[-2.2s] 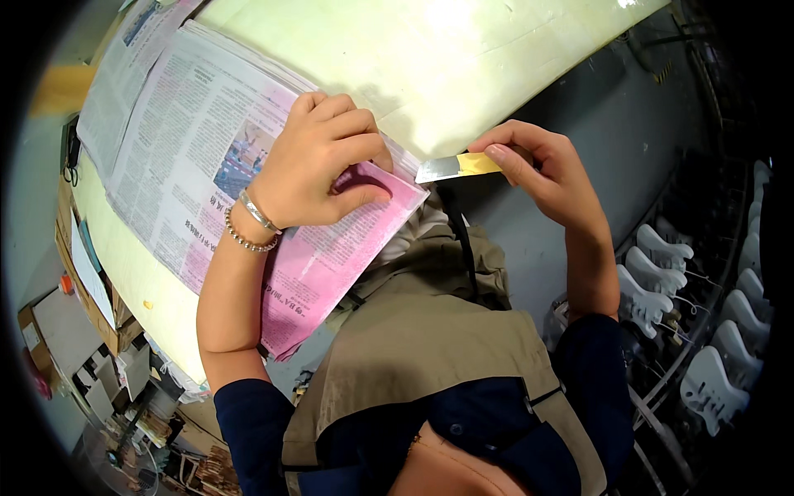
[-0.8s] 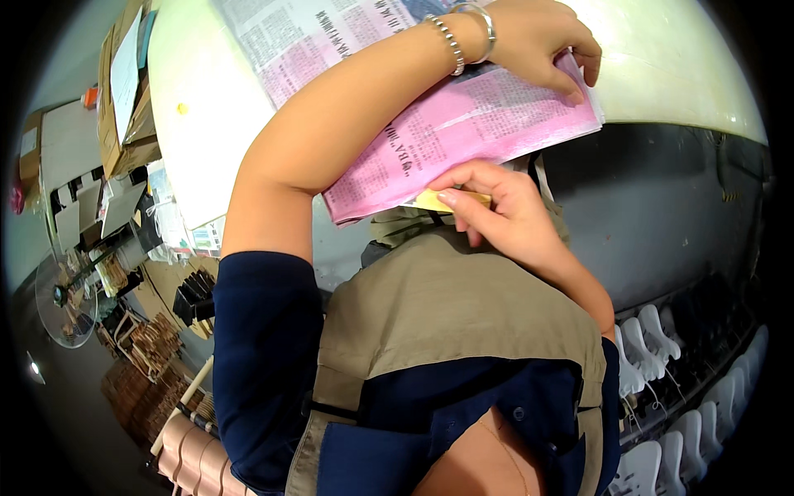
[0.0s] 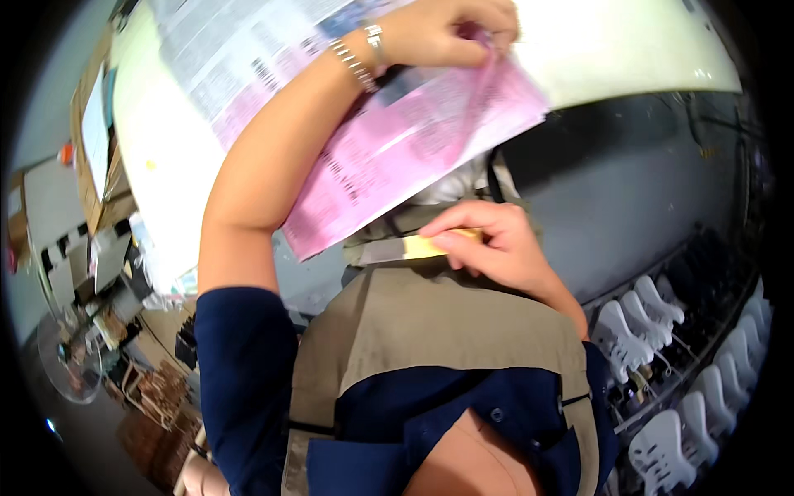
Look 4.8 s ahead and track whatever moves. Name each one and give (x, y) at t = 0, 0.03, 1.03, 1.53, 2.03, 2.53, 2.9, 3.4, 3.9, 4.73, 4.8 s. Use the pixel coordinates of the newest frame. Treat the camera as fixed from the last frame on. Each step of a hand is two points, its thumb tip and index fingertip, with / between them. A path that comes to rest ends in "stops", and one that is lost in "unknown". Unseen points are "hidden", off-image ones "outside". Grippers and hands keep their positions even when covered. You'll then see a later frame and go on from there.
yellow-handled knife: (419, 246) (444, 237) (563, 152) (585, 134) (591, 114) (555, 120) (543, 136) (377, 220) (412, 256) (570, 151) (570, 150)
pink-stained newspaper sheets: (316, 56) (317, 53) (367, 28) (374, 27) (369, 30) (370, 30) (355, 41) (312, 49) (313, 49) (376, 21) (370, 23)
left hand: (481, 64)/(483, 63) (479, 60)/(478, 61) (446, 82)/(474, 91) (454, 83)/(491, 94) (462, 86)/(496, 101) (468, 86)/(499, 101) (477, 82)/(501, 93) (497, 28)/(490, 22) (500, 32)/(516, 38) (474, 100)/(463, 80) (465, 101)/(459, 81)
right hand: (440, 236)/(427, 235) (470, 228)/(455, 227) (581, 166)/(577, 153) (609, 133)/(591, 127) (611, 106)/(594, 108) (565, 103)/(551, 110) (555, 122)/(542, 130) (385, 222)/(377, 219) (432, 246)/(419, 240) (587, 160)/(581, 149) (587, 159)/(580, 148)

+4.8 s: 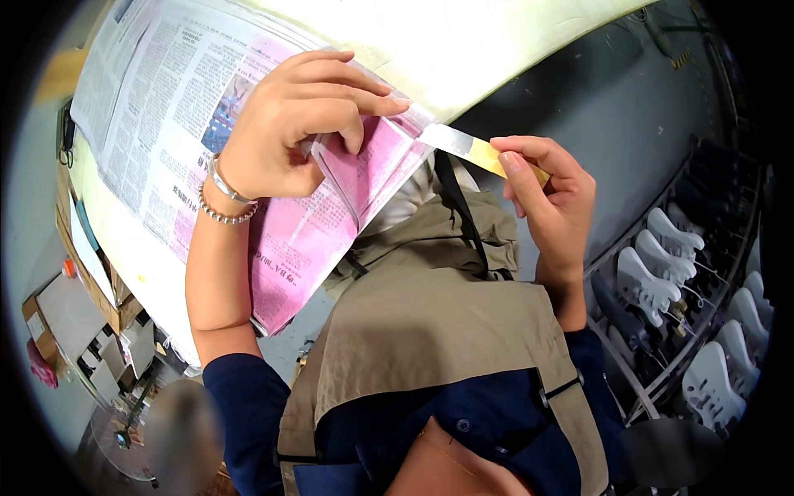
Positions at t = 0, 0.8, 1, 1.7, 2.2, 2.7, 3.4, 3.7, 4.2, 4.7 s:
yellow-handled knife: (481, 153) (482, 151) (479, 151) (477, 146) (476, 146) (474, 145) (465, 153) (468, 153) (462, 156) (460, 155)
left hand: (331, 170)/(324, 146) (313, 159)/(336, 151) (314, 160)/(334, 153) (317, 158)/(336, 154) (319, 158)/(335, 154) (320, 156)/(335, 156) (314, 159)/(335, 149) (314, 157)/(334, 146) (308, 150)/(329, 133) (306, 150)/(333, 129)
right hand: (505, 156)/(495, 144) (505, 154)/(497, 142) (501, 155)/(494, 142) (499, 148)/(492, 136) (497, 146)/(493, 137) (497, 146)/(490, 136) (487, 156)/(481, 141) (489, 155)/(483, 140) (483, 158)/(477, 143) (482, 159)/(476, 144)

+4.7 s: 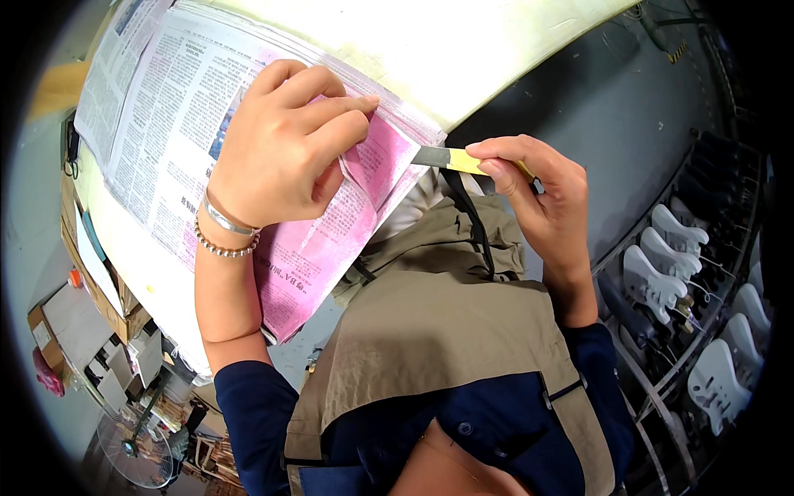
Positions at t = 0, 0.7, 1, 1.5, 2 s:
yellow-handled knife: (463, 160) (463, 158) (462, 159) (465, 151) (479, 124)
pink-stained newspaper sheets: (211, 167) (211, 165) (211, 165) (221, 163) (232, 159)
left hand: (312, 159)/(338, 138) (312, 159)/(336, 141) (313, 158)/(339, 140) (338, 162)/(357, 137) (342, 162)/(368, 150)
right hand: (484, 163)/(478, 148) (486, 161)/(478, 146) (484, 161)/(475, 146) (488, 148)/(480, 134) (499, 112)/(485, 109)

